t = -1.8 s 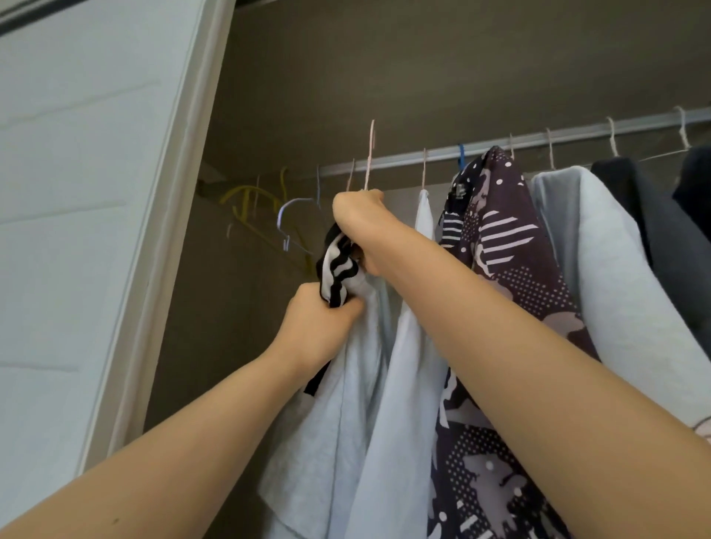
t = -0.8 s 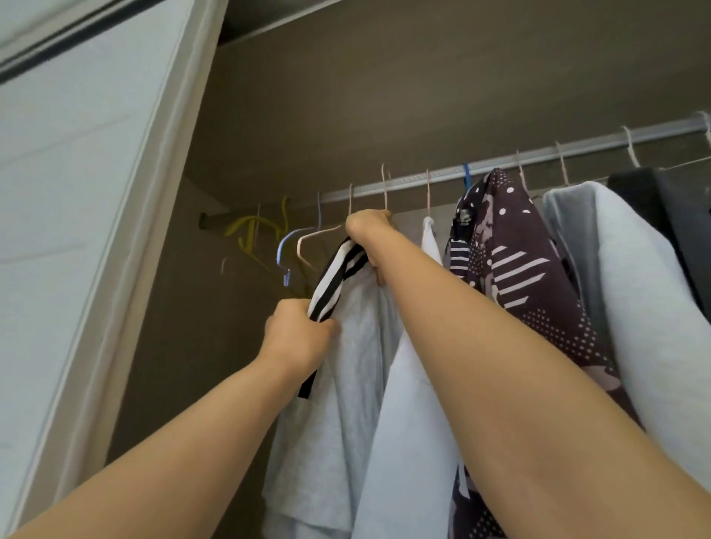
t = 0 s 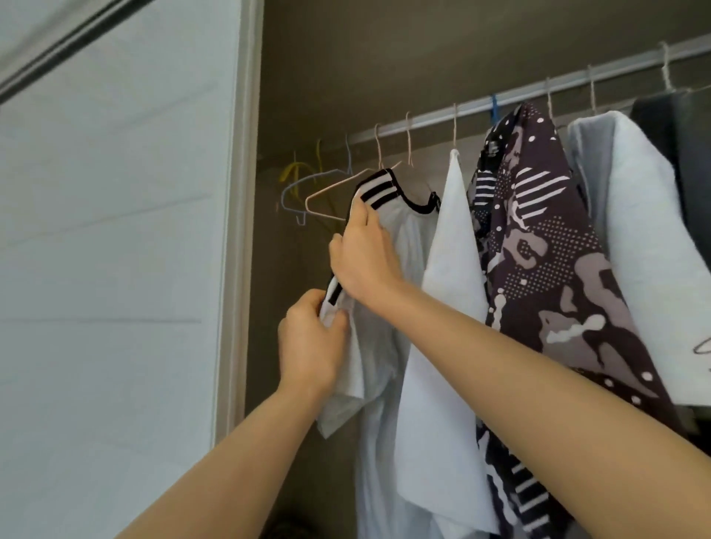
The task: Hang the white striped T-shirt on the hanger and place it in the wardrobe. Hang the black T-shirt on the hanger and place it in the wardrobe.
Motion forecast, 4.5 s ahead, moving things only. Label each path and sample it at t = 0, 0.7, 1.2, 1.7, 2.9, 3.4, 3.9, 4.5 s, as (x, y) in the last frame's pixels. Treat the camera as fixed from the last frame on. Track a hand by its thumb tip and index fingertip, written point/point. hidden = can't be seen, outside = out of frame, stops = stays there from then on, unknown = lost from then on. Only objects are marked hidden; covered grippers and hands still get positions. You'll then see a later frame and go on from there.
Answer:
white T-shirt with black stripes: (380, 333) (417, 357) (417, 357) hidden hidden hidden hidden hidden
left hand: (339, 307)/(343, 311) outside/(318, 481) unknown
right hand: (337, 233)/(358, 195) (361, 445)/(350, 375) unknown

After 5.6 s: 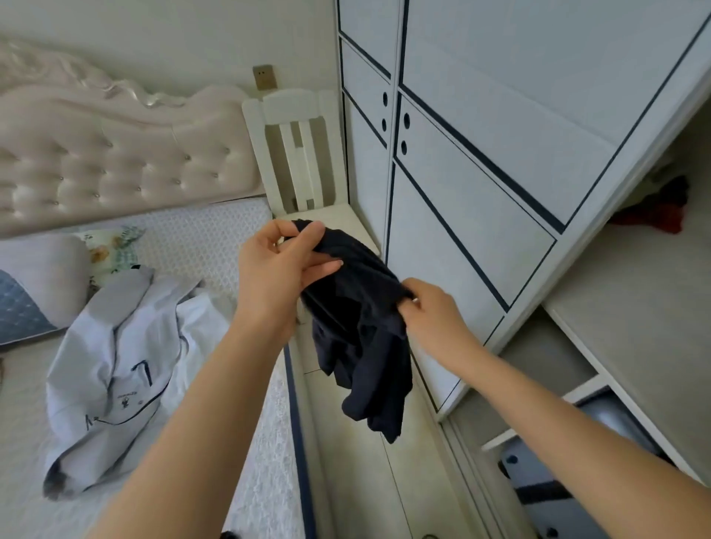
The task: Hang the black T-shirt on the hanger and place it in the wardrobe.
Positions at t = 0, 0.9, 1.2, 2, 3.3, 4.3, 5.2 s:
black T-shirt with pink print: (361, 328) (368, 351) (384, 345) (332, 391) (319, 332) (368, 373) (365, 399)
left hand: (321, 224)/(304, 240) (319, 288)/(313, 272) (387, 356)/(388, 341) (304, 308)/(308, 320) (245, 246)/(257, 247) (377, 337)/(361, 268) (377, 302)/(390, 305)
right hand: (402, 296)/(394, 309) (399, 226)/(394, 252) (396, 215)/(379, 228) (425, 232)/(409, 241) (387, 310)/(394, 276) (387, 250)/(371, 252) (391, 306)/(403, 319)

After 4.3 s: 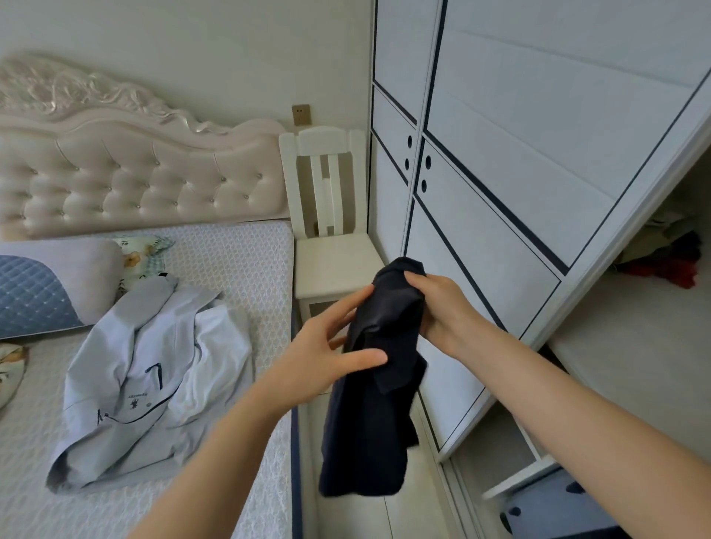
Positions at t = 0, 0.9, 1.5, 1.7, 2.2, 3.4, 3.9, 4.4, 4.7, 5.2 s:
black T-shirt with pink print: (375, 383) (368, 406) (419, 404) (425, 419) (451, 411) (557, 373) (643, 247) outside outside outside
left hand: (386, 351)/(377, 289) (389, 321)/(400, 324) (405, 334)/(413, 345) (418, 363)/(426, 367) (369, 376)/(364, 381) (632, 253)/(597, 278) outside outside unknown
right hand: (402, 276)/(387, 276) (401, 326)/(411, 339) (405, 314)/(404, 329) (412, 318)/(409, 332) (517, 319)/(511, 326) (675, 402)/(682, 400) outside unknown

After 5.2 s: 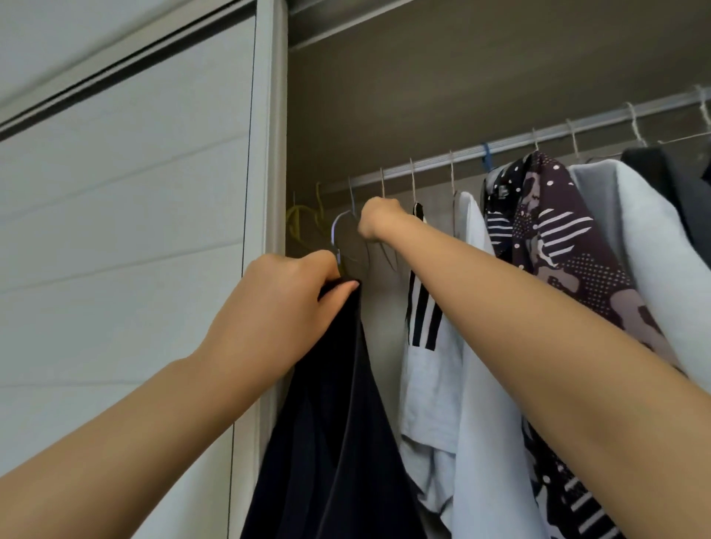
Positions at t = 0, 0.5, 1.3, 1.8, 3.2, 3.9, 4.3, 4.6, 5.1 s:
black T-shirt with pink print: (333, 439) (335, 421) outside outside hidden hidden hidden hidden hidden
pink wire hanger: (384, 228) (379, 207) (393, 196) outside hidden hidden hidden hidden hidden
left hand: (354, 285)/(329, 291) (350, 294)/(324, 299) (357, 330)/(324, 341) (410, 506)/(384, 526) unknown
right hand: (369, 223)/(374, 226) (368, 226)/(380, 222) (384, 267)/(394, 248) (642, 533)/(658, 538) unknown

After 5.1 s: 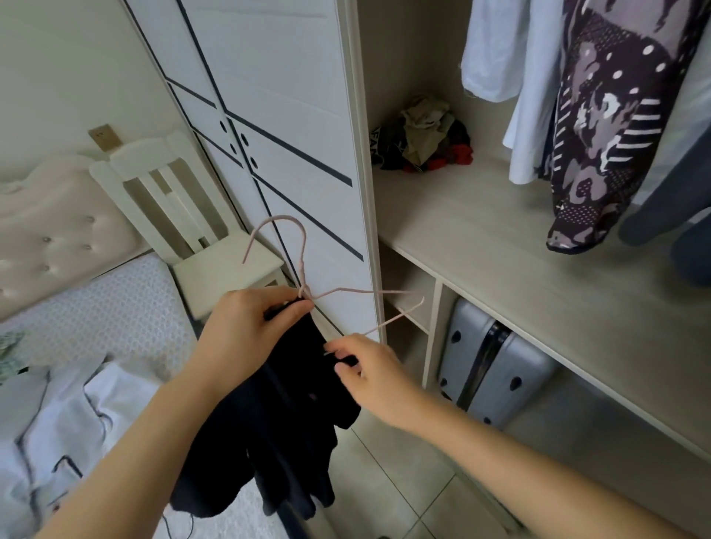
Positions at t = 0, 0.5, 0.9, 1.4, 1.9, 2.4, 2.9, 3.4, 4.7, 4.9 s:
black T-shirt with pink print: (278, 417) (262, 418) (289, 421) (292, 420) (301, 433) (301, 425) (318, 416) (336, 404) (345, 385) (344, 385)
pink wire hanger: (328, 306) (283, 318) (273, 352) (308, 356) (308, 366) (319, 366) (313, 349) (347, 321) (339, 297) (344, 298)
left hand: (309, 304)/(310, 310) (253, 316)/(270, 321) (259, 352)/(265, 368) (298, 355)/(309, 356) (295, 365)/(303, 370) (304, 361)/(314, 358) (295, 349)/(306, 347) (289, 343)/(297, 343) (244, 325)/(245, 338) (249, 325)/(250, 336)
right hand: (338, 362)/(323, 345) (329, 435)/(320, 420) (404, 362)/(398, 361) (368, 341)/(343, 343) (385, 363)/(378, 358) (400, 400)/(358, 364) (390, 361)/(394, 371) (387, 329)/(388, 340) (448, 315)/(438, 310) (434, 318)/(416, 295)

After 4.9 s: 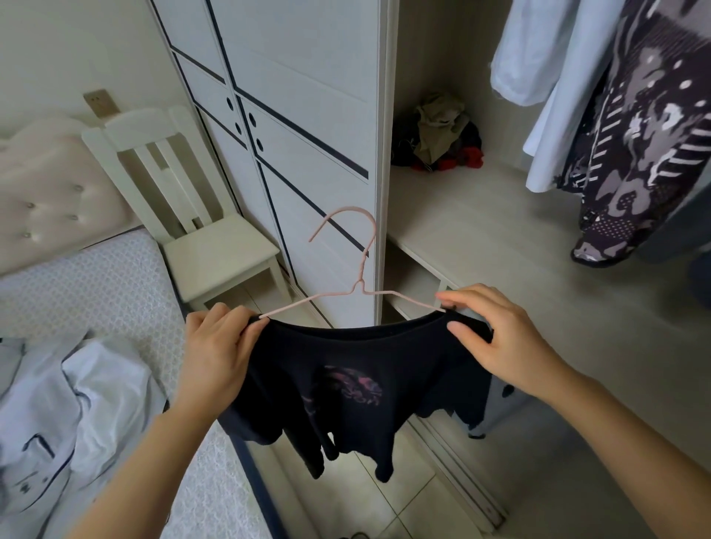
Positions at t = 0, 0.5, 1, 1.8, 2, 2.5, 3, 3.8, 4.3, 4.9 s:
black T-shirt with pink print: (353, 383) (373, 403) (442, 437) (461, 378) (444, 320) (422, 139) outside outside outside outside
pink wire hanger: (359, 293) (382, 329) (423, 312) (469, 171) (457, 105) outside outside hidden hidden hidden
left hand: (257, 313)/(255, 325) (299, 311)/(297, 314) (364, 334)/(365, 287) (474, 325)/(468, 259) (450, 251)/(468, 211) (423, 41)/outside outside outside outside outside
right hand: (451, 322)/(435, 296) (403, 335)/(381, 335) (432, 322)/(415, 329) (459, 189)/(451, 160) (449, 108)/(443, 87) outside outside unknown

